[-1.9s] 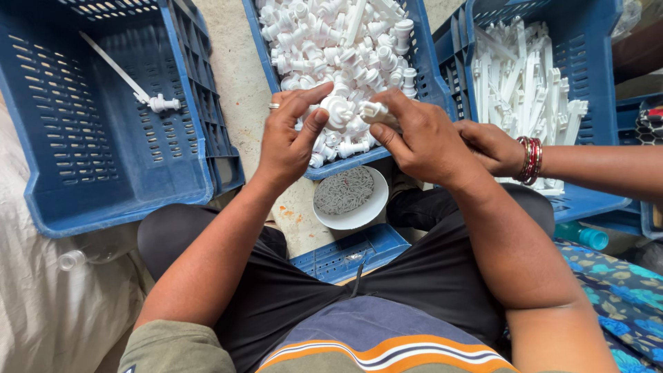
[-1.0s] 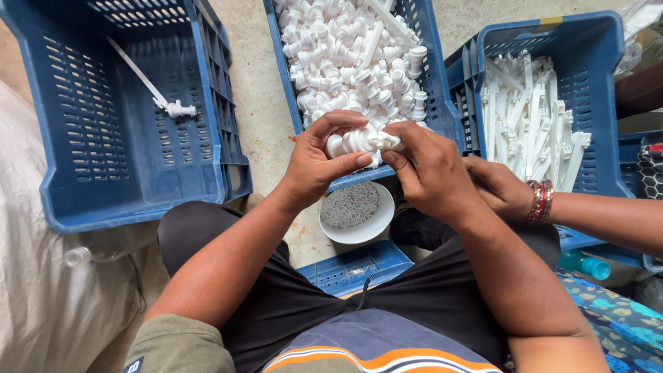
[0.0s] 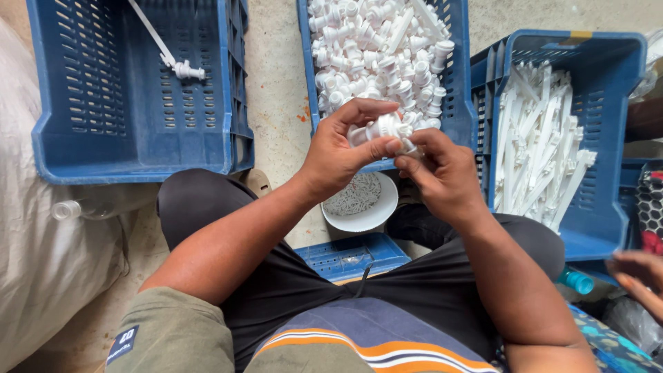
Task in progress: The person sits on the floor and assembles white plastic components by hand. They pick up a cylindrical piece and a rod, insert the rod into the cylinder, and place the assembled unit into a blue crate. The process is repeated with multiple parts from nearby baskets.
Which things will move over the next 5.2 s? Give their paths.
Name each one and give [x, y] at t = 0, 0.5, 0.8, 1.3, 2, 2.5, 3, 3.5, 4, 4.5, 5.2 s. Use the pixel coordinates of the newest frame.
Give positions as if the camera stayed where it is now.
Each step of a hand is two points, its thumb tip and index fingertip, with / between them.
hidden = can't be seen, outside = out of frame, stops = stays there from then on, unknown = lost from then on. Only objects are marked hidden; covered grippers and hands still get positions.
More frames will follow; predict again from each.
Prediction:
white plastic cylindrical valve body: [376, 132] [377, 135] [376, 139] [377, 140] [380, 151] stops
long white plastic rod: [409, 146] [416, 142] [416, 143] [417, 145] [421, 162] [424, 160] [419, 162] [421, 164] [422, 169] [429, 164] [426, 163]
left hand: [394, 145]/[394, 111] [395, 154]/[395, 117] [395, 158]/[396, 120] [398, 161]/[397, 124] [396, 177]/[397, 140] [400, 175]/[400, 139] [405, 177]/[403, 143] [405, 172]/[405, 139] [407, 174]/[406, 144] [406, 168]/[410, 138] [405, 163]/[407, 139]
right hand: [402, 156]/[407, 139] [408, 155]/[407, 128] [407, 158]/[407, 129] [407, 159]/[408, 131] [409, 175]/[415, 145] [410, 172]/[414, 143] [411, 170]/[413, 144] [409, 174]/[410, 155] [411, 181]/[408, 166] [414, 175]/[414, 157] [416, 177]/[412, 158]

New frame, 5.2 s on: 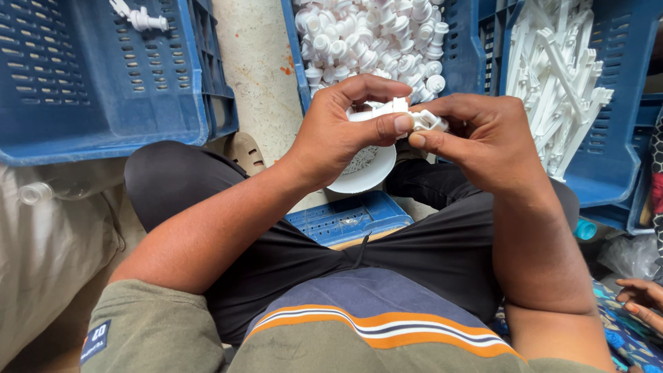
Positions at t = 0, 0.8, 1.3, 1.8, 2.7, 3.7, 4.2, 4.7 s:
long white plastic rod: [429, 121] [422, 126] [421, 120] [447, 152] [440, 154] [433, 175] [435, 179] [440, 185]
left hand: [405, 122]/[408, 93] [402, 114]/[403, 94] [393, 97]/[389, 74] [393, 122]/[392, 81] [390, 122]/[388, 91] [388, 127]/[379, 91] [387, 130]/[382, 95] [389, 141]/[383, 110]
right hand: [418, 138]/[414, 116] [409, 141]/[405, 124] [406, 133]/[401, 121] [407, 125]/[399, 113] [398, 143]/[392, 104] [405, 121]/[393, 117] [407, 131]/[394, 127] [404, 140]/[392, 131]

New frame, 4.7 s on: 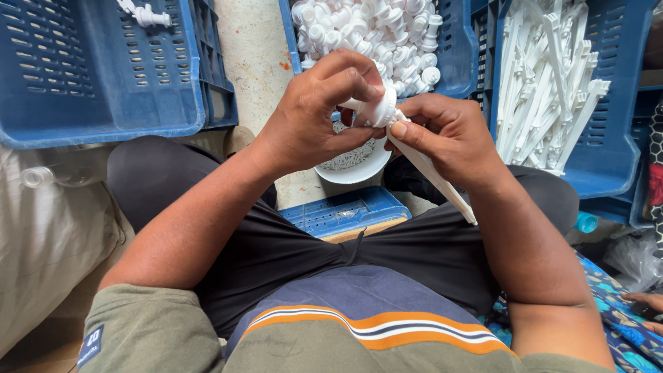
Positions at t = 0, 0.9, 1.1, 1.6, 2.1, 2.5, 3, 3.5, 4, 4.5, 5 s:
white plastic cylindrical valve body: [375, 107] [375, 111] [374, 107] [368, 99] [367, 94] [362, 91] [356, 95] [357, 96] [357, 95] [360, 95] [365, 96]
long white plastic rod: [433, 174] [428, 171] [430, 174] [424, 175] [386, 110] [385, 112] [383, 114] [384, 115] stops
left hand: [381, 129]/[374, 97] [391, 132]/[364, 104] [390, 133]/[370, 93] [379, 118]/[373, 89] [375, 125]/[370, 84] [366, 122]/[361, 81] [362, 125]/[359, 83] [363, 128]/[361, 87] [362, 128]/[357, 88] [366, 127]/[361, 86] [370, 126]/[360, 89]
right hand: [396, 128]/[385, 120] [399, 129]/[385, 120] [401, 124]/[385, 114] [395, 119]/[380, 119] [386, 117]/[374, 106] [380, 121]/[371, 106] [377, 123]/[369, 107] [377, 125]/[370, 109] [377, 125]/[370, 109] [382, 122]/[372, 107] [383, 125]/[370, 114]

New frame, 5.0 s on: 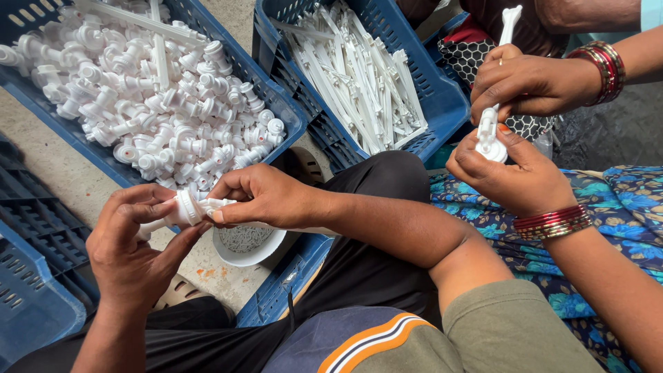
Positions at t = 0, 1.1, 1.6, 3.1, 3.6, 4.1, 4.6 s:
white plastic cylindrical valve body: [178, 210] [183, 211] [180, 212] [167, 208] [175, 197] [178, 203] [177, 209]
long white plastic rod: [219, 204] [217, 199] [215, 199] [300, 234] [281, 242] stops
left hand: [205, 225]/[167, 210] [216, 222]/[174, 216] [213, 222]/[172, 211] [192, 230]/[145, 201] [198, 224]/[156, 185] [198, 221]/[164, 188] [198, 221]/[168, 195]
right hand: [215, 217]/[205, 211] [214, 209]/[219, 203] [212, 210]/[216, 204] [211, 199]/[204, 199] [227, 197]/[216, 192] [228, 203]/[220, 196] [229, 207]/[221, 198]

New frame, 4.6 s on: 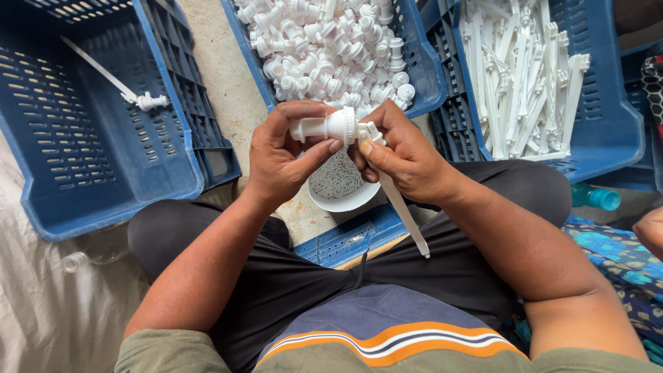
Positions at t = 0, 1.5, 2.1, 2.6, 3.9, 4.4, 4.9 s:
white plastic cylindrical valve body: [325, 126] [387, 65] [351, 102] [340, 107] [339, 115] [336, 116] [350, 107]
long white plastic rod: [396, 197] [424, 157] [398, 190] [390, 188] [394, 189] [389, 188] [389, 188]
small white pin: hidden hidden [375, 132] [361, 127] hidden hidden hidden
left hand: [336, 145]/[324, 111] [351, 172]/[345, 168] [366, 141]/[366, 138] [352, 142]/[363, 131] [353, 155]/[361, 144] [348, 150]/[359, 140] [348, 149]/[364, 136]
right hand: [366, 145]/[360, 134] [427, 94]/[424, 85] [385, 124]/[385, 118] [373, 132]/[376, 123] [369, 140]/[368, 126] [370, 137]/[365, 126] [372, 125]/[370, 116]

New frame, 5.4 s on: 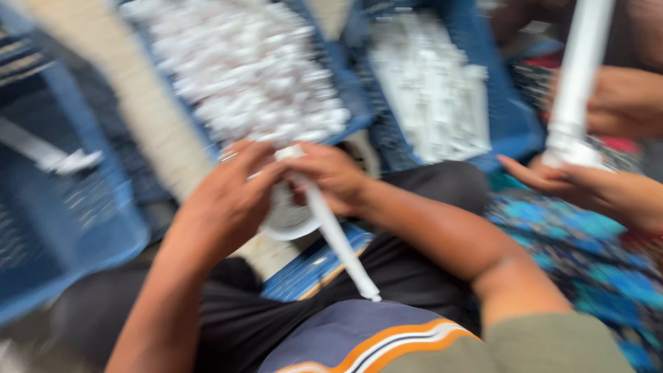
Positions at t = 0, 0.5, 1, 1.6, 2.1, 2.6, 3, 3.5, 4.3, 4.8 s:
white plastic cylindrical valve body: [278, 157] [268, 161] [262, 151] [241, 168] [225, 171] [228, 181] [226, 183] [230, 182] [235, 185] [235, 186]
long white plastic rod: [331, 228] [323, 226] [316, 220] [291, 241] [288, 249] [291, 251] [289, 249] [287, 250] [276, 251] [275, 255]
small white pin: hidden hidden hidden hidden hidden hidden hidden hidden [328, 216] [293, 195]
left hand: [269, 189]/[287, 162] [259, 180]/[277, 155] [270, 173]/[263, 142] [243, 171]/[238, 158] [233, 175]/[222, 153] [240, 186]/[238, 161] [239, 189]/[238, 163] [260, 193]/[244, 160] [268, 202]/[247, 165] [268, 202]/[249, 165]
right hand: [291, 155]/[283, 156] [289, 154]/[275, 160] [294, 143]/[283, 149] [280, 175]/[275, 180] [271, 183]/[263, 191] [266, 196]/[263, 197] [269, 201]/[271, 201] [275, 208]/[274, 210] [326, 215]/[327, 195] [299, 190]/[315, 175]

